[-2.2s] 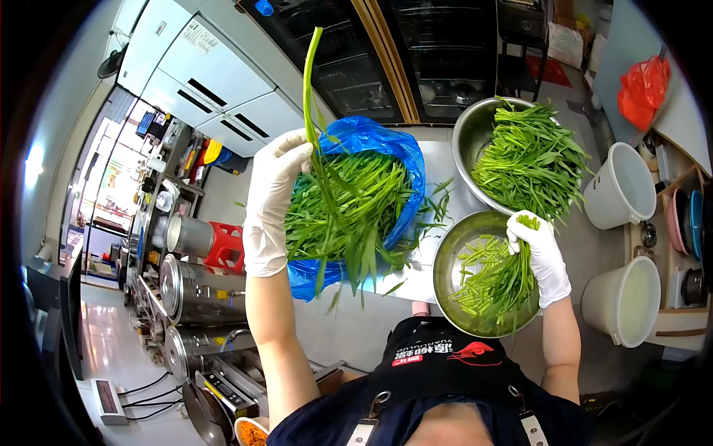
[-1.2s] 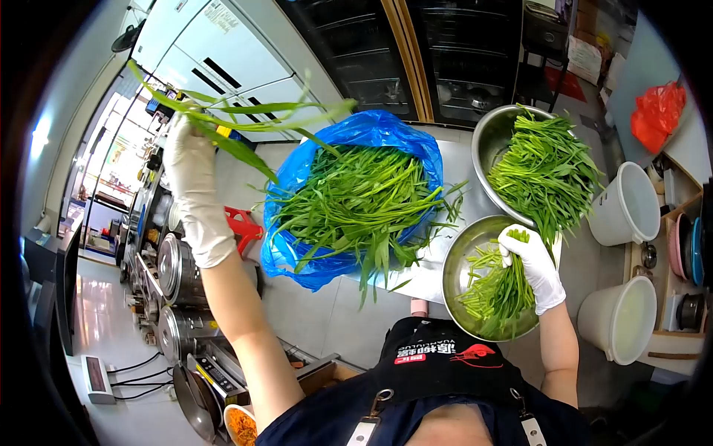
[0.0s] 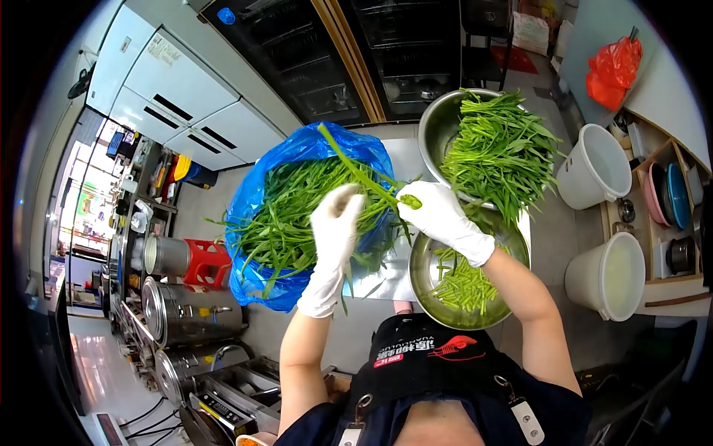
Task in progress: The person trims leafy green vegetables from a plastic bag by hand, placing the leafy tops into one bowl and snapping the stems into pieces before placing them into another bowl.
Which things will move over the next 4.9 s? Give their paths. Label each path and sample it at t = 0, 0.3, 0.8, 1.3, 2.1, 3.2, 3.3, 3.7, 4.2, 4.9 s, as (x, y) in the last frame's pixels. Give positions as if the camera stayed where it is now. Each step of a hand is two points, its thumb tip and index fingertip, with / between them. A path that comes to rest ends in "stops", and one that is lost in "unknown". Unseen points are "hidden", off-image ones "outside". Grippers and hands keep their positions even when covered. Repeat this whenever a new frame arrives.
bunch of leafy green tops: (441, 232) (460, 218) (478, 211) (465, 215) (542, 235) (504, 253) (502, 250) (482, 243) (459, 224) (465, 224)
leafy green stalk: (368, 181) (370, 198) (389, 208) (387, 221) hidden hidden hidden hidden hidden hidden
leafy green stalk: hidden hidden hidden hidden hidden (264, 127) (277, 126) (337, 177) (355, 177) (392, 182)
left hand: (359, 200)/(354, 187) (317, 196)/(335, 175) (345, 227)/(353, 214) (378, 230)/(377, 223) (423, 240)/(418, 233) (182, 96)/(194, 86) (175, 114)/(185, 104) (247, 151)/(253, 145) (287, 160)/(293, 157) (345, 200)/(343, 192)
right hand: (401, 207)/(401, 198) (413, 212)/(418, 207) (431, 199)/(433, 195) (402, 222)/(400, 210) (547, 201)/(541, 199) (518, 204)/(509, 202) (514, 200)/(504, 199) (460, 202)/(461, 199) (396, 196)/(396, 183) (433, 177)/(429, 177)

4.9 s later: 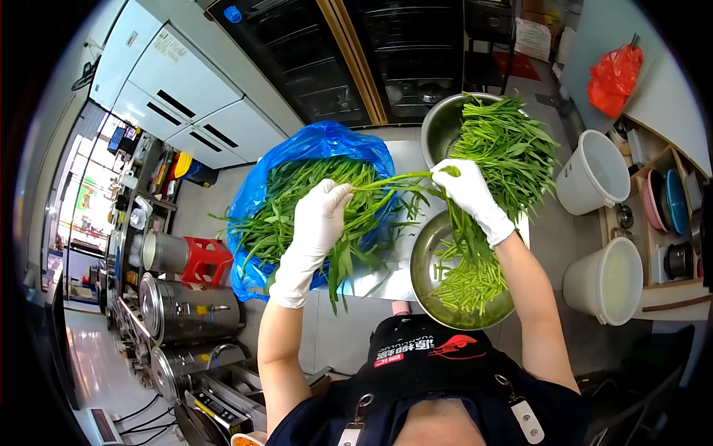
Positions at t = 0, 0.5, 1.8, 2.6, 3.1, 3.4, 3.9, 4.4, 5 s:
bunch of leafy green tops: (466, 223) (460, 200) (516, 123) hidden hidden hidden hidden hidden hidden
leafy green stalk: (396, 181) (386, 204) hidden hidden hidden hidden hidden hidden hidden
leafy green stalk: hidden hidden hidden hidden (335, 208) (323, 172) (461, 186) (411, 197) (400, 204)
left hand: (349, 197)/(348, 189) (382, 204)/(377, 208) (435, 280)/(435, 260) (318, 230)/(320, 231) (311, 223)/(311, 219) (296, 211)/(294, 203) (429, 235)/(424, 222) (394, 188)/(396, 179) (392, 204)/(391, 198)
right hand: (435, 177)/(432, 177) (393, 207)/(388, 198) (469, 128)/(466, 127) (435, 165)/(435, 150) (438, 213)/(436, 209) (421, 201)/(416, 202) (451, 143)/(442, 146) (414, 201)/(406, 186) (405, 204)/(409, 202)

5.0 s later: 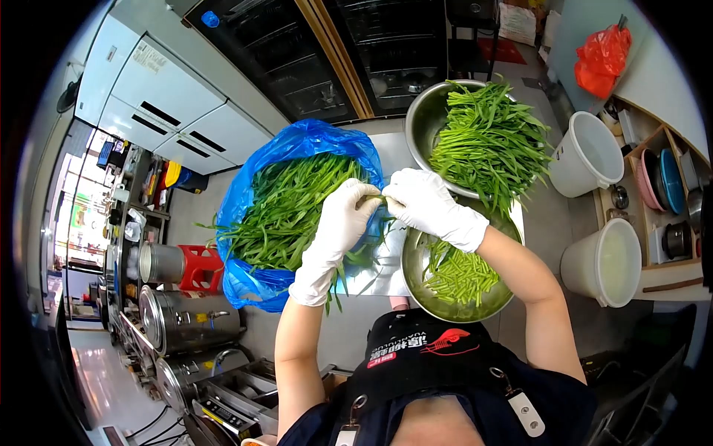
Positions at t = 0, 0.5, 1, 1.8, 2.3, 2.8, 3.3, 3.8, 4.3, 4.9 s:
leafy green stalk: (384, 201) (406, 211) (386, 199) (367, 187) (371, 192) (375, 199) (369, 220) (383, 217) (380, 226) (423, 225)
bunch of leafy green tops: hidden (471, 196) (497, 213) (467, 211) (465, 210) (476, 216) (457, 219) (450, 234) (448, 214) (451, 245)
left hand: (376, 202)/(375, 195) (365, 216)/(373, 201) (329, 214)/(329, 205) (304, 223)/(304, 217) (318, 232)/(322, 229) (321, 228)/(320, 221) (340, 235)/(338, 228) (352, 236)/(354, 237) (378, 225)/(382, 237) (420, 227)/(413, 247)
right hand: (390, 201)/(394, 198) (451, 153)/(443, 159) (490, 185)/(482, 187) (424, 185)/(426, 178) (432, 178)/(432, 169) (465, 172)/(459, 172) (394, 218)/(386, 204) (398, 212)/(396, 209) (388, 225)/(378, 212) (429, 230)/(424, 215)

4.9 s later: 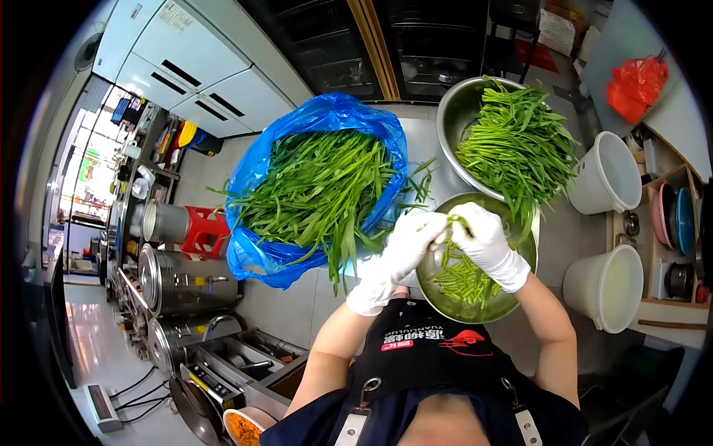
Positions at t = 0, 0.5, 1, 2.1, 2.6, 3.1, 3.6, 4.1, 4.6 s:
bunch of leafy green tops: (474, 245) (537, 254) (534, 264) (503, 242) (472, 228) (479, 227) (493, 229) (465, 226) (450, 230)
leafy green stalk: hidden hidden hidden (350, 168) (362, 186) (373, 188) (397, 190) (391, 201) (394, 210)
left hand: (446, 222)/(435, 242) (381, 161)/(385, 158) (356, 158)/(356, 152) (290, 130)/(297, 116) (324, 170)/(326, 156) (323, 182)/(324, 157) (346, 188)/(350, 176) (370, 205)/(371, 196) (363, 216)/(367, 206)
right hand: (453, 226)/(451, 211) (547, 204)/(539, 202) (546, 212)/(538, 214) (494, 199)/(496, 204) (408, 210)/(407, 192) (424, 211)/(422, 201) (448, 210)/(447, 202) (397, 211)/(392, 197) (399, 184)/(399, 177)

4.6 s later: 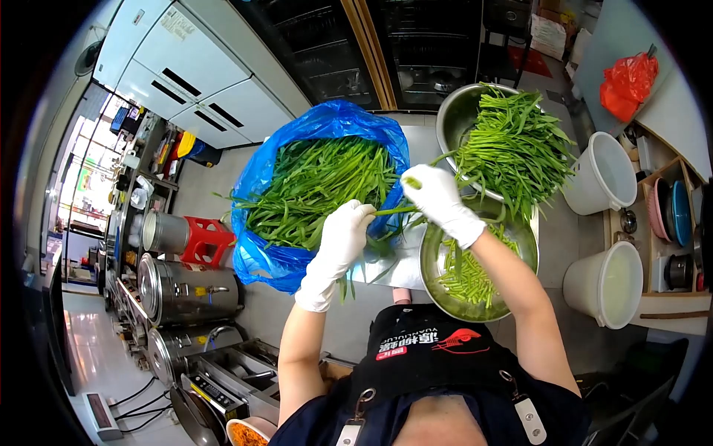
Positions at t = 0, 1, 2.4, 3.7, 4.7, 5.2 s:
bunch of leafy green tops: (455, 229) (479, 220) (471, 214) (518, 258) (494, 204) (503, 205)
leafy green stalk: (401, 211) (367, 181) (428, 198) hidden hidden hidden
leafy green stalk: hidden hidden hidden hidden (460, 188) (473, 194)
left hand: (371, 217)/(374, 208) (303, 209)/(302, 205) (393, 212)/(396, 218) (331, 205)/(327, 207) (431, 228)/(436, 220) (440, 239)/(445, 229)
right hand: (405, 185)/(404, 180) (444, 185)/(443, 178) (408, 221)/(401, 205) (537, 200)/(527, 203) (484, 137)/(481, 145) (486, 142)/(481, 144)

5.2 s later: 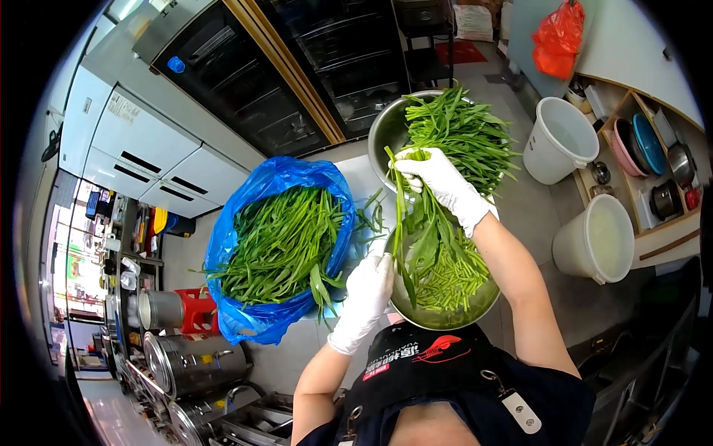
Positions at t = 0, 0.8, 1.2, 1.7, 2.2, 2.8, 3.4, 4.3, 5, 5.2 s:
bunch of leafy green tops: (432, 217) (411, 231) (404, 243) (405, 237) (433, 247) (421, 255) (421, 245) (414, 246) (412, 245) (418, 244)
leafy green stalk: (399, 217) (367, 244) (368, 237) (365, 245) (334, 243) (338, 235) (331, 209) (334, 215) (332, 214) (333, 207)
left hand: (387, 265)/(387, 255) (337, 206)/(337, 201) (336, 208)/(335, 204) (323, 218)/(324, 213) (260, 227)/(261, 222) (272, 231)/(272, 226) (339, 237)/(333, 228) (347, 230)/(343, 225) (342, 230)/(340, 229) (332, 232)/(329, 229)
right hand: (397, 163)/(394, 167) (353, 198)/(350, 196) (343, 207)/(342, 202) (353, 195)/(352, 198) (391, 214)/(390, 216) (370, 238)/(374, 236) (367, 225)/(369, 219) (366, 226)/(374, 225) (365, 226)/(373, 225) (370, 221)/(379, 220)

